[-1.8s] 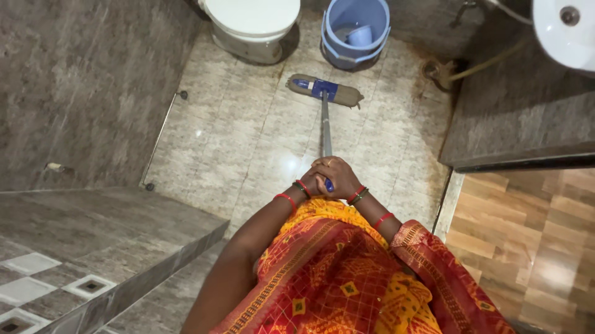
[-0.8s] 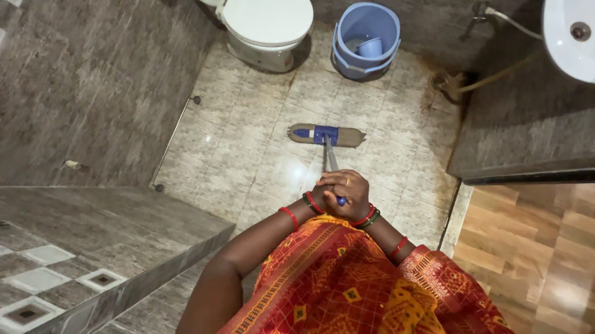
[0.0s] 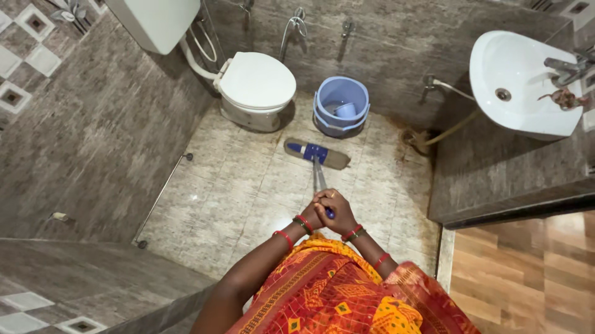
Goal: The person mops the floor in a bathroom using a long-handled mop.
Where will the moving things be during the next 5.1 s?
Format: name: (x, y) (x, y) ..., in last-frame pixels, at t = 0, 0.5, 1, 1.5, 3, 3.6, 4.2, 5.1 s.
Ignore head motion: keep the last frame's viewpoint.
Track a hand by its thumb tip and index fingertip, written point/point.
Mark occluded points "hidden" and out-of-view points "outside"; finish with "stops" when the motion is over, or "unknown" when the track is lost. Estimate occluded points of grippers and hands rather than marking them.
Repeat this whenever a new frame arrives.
long-handled flat mop with blue and grey head: (316, 156) (304, 185) (302, 154) (300, 164) (311, 174) (322, 151) (328, 162) (343, 141)
left hand: (336, 214)/(338, 210) (335, 231)/(335, 225) (332, 216)/(333, 209) (328, 218)/(330, 215) (331, 223)/(333, 214) (333, 215)/(335, 203) (345, 226)/(349, 222) (342, 218)/(345, 216)
right hand: (315, 207)/(319, 207) (306, 217)/(306, 224) (307, 214)/(316, 215) (303, 210)/(303, 212) (305, 212)/(306, 213) (313, 202)/(314, 205) (329, 209)/(328, 210) (329, 208)/(328, 206)

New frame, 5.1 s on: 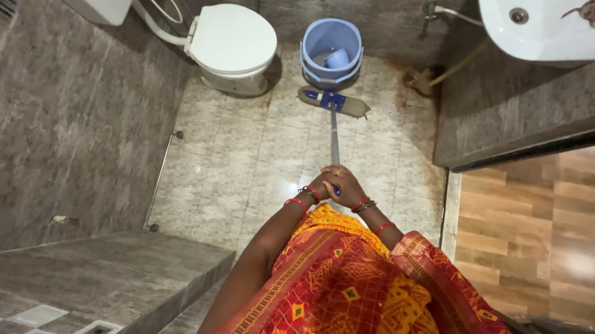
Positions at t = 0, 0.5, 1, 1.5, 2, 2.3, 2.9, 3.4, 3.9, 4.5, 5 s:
long-handled flat mop with blue and grey head: (333, 105) (326, 141) (322, 134) (325, 111) (312, 151) (313, 133) (311, 116) (300, 154) (298, 111) (295, 157) (293, 131)
left hand: (342, 187)/(344, 184) (349, 199)/(350, 194) (347, 206)/(347, 201) (338, 183)/(341, 174) (338, 209)/(338, 203) (343, 205)/(341, 199) (331, 194)/(335, 187) (336, 205)/(337, 201) (325, 190)/(329, 183) (327, 208)/(328, 200) (327, 196)/(329, 188)
right hand: (325, 183)/(324, 180) (326, 196)/(333, 201) (327, 198)/(327, 201) (320, 185)/(313, 185) (315, 204)/(312, 211) (321, 197)/(320, 203) (307, 196)/(306, 193) (305, 209)/(312, 212) (303, 195)/(310, 194) (299, 209)/(302, 209) (303, 203)/(300, 203)

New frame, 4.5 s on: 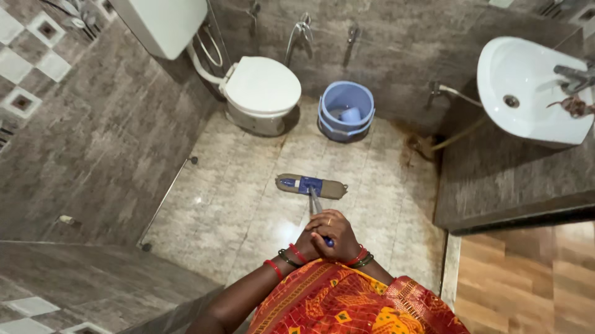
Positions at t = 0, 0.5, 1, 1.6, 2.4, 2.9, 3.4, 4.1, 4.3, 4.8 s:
long-handled flat mop with blue and grey head: (311, 188) (311, 166) (313, 148) (305, 186) (308, 153) (301, 188) (305, 154) (309, 184) (310, 186) (319, 160)
left hand: (333, 243)/(335, 235) (333, 232)/(336, 225) (325, 225)/(328, 220) (334, 243)/(335, 236) (328, 223)/(329, 224) (334, 243)/(332, 235) (322, 234)/(325, 227) (332, 225)/(330, 225) (335, 228)/(338, 226) (322, 220)/(325, 208)
right hand: (312, 233)/(314, 235) (314, 231)/(310, 231) (306, 225)/(310, 225) (306, 230)/(310, 234) (308, 225)/(318, 226) (304, 231)/(308, 236) (306, 226)/(305, 225) (307, 218)/(307, 218) (303, 231)/(312, 232) (300, 218)/(299, 214)

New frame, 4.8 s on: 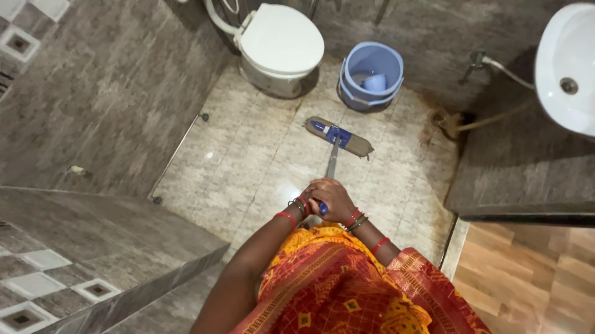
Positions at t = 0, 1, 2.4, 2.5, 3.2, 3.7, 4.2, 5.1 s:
long-handled flat mop with blue and grey head: (337, 139) (334, 176) (344, 174) (345, 174) (360, 137) (347, 181) (360, 139) (344, 181)
left hand: (333, 201)/(337, 189) (343, 224)/(345, 213) (349, 230)/(353, 220) (350, 229)/(355, 218) (343, 215)/(347, 209) (357, 225)/(361, 216) (354, 218)/(356, 211) (360, 222)/(358, 222)
right hand: (312, 202)/(311, 198) (316, 222)/(315, 223) (323, 227)/(323, 226) (325, 228)/(325, 226) (334, 214)/(327, 205) (341, 228)/(352, 227) (336, 213)/(342, 209) (345, 225)/(347, 225)

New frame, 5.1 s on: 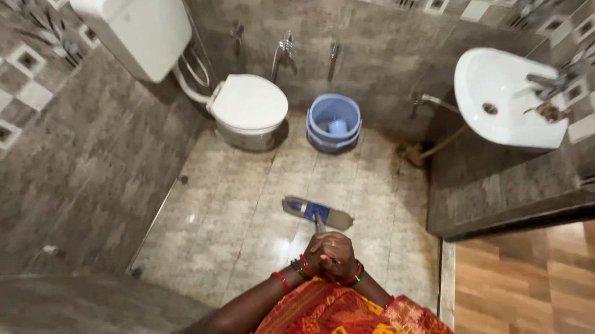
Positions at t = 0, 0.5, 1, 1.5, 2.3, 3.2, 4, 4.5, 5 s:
long-handled flat mop with blue and grey head: (317, 215) (325, 171) (326, 168) (317, 207) (325, 167) (318, 186) (319, 194) (309, 203) (314, 171)
left hand: (341, 254)/(339, 254) (333, 248)/(332, 240) (332, 235)/(334, 225) (336, 255)/(335, 249) (334, 231)/(333, 227) (341, 246)/(339, 249) (335, 256)/(333, 252) (337, 261)/(331, 260) (328, 244)/(325, 242)
right hand: (319, 254)/(323, 255) (317, 253)/(323, 255) (321, 238)/(311, 232) (320, 251)/(312, 255) (321, 233)/(322, 236) (318, 250)/(324, 260) (314, 253)/(320, 262) (315, 268)/(323, 271) (302, 253)/(305, 253)

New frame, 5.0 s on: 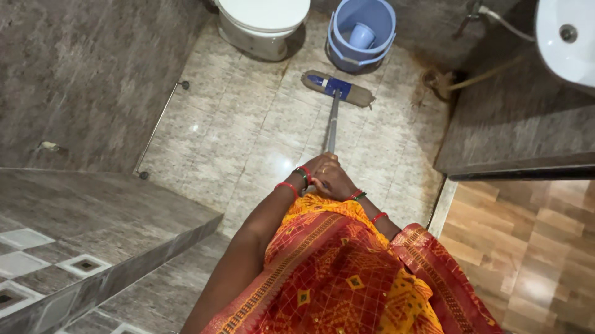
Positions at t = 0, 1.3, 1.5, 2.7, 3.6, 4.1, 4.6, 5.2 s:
long-handled flat mop with blue and grey head: (337, 92) (336, 80) (337, 83) (332, 76) (321, 121) (335, 86) (336, 108) (342, 94)
left hand: (339, 173)/(336, 171) (332, 166)/(337, 159) (335, 167)/(336, 164) (321, 166)/(331, 157) (344, 185)/(341, 185) (329, 176)/(336, 159) (344, 166)/(352, 145) (341, 179)/(340, 179)
right hand: (314, 181)/(316, 180) (309, 174)/(310, 175) (315, 170)/(319, 173) (311, 176)/(313, 174) (317, 185)/(325, 192) (313, 175)/(318, 178) (343, 163)/(347, 172) (318, 168)/(318, 166)

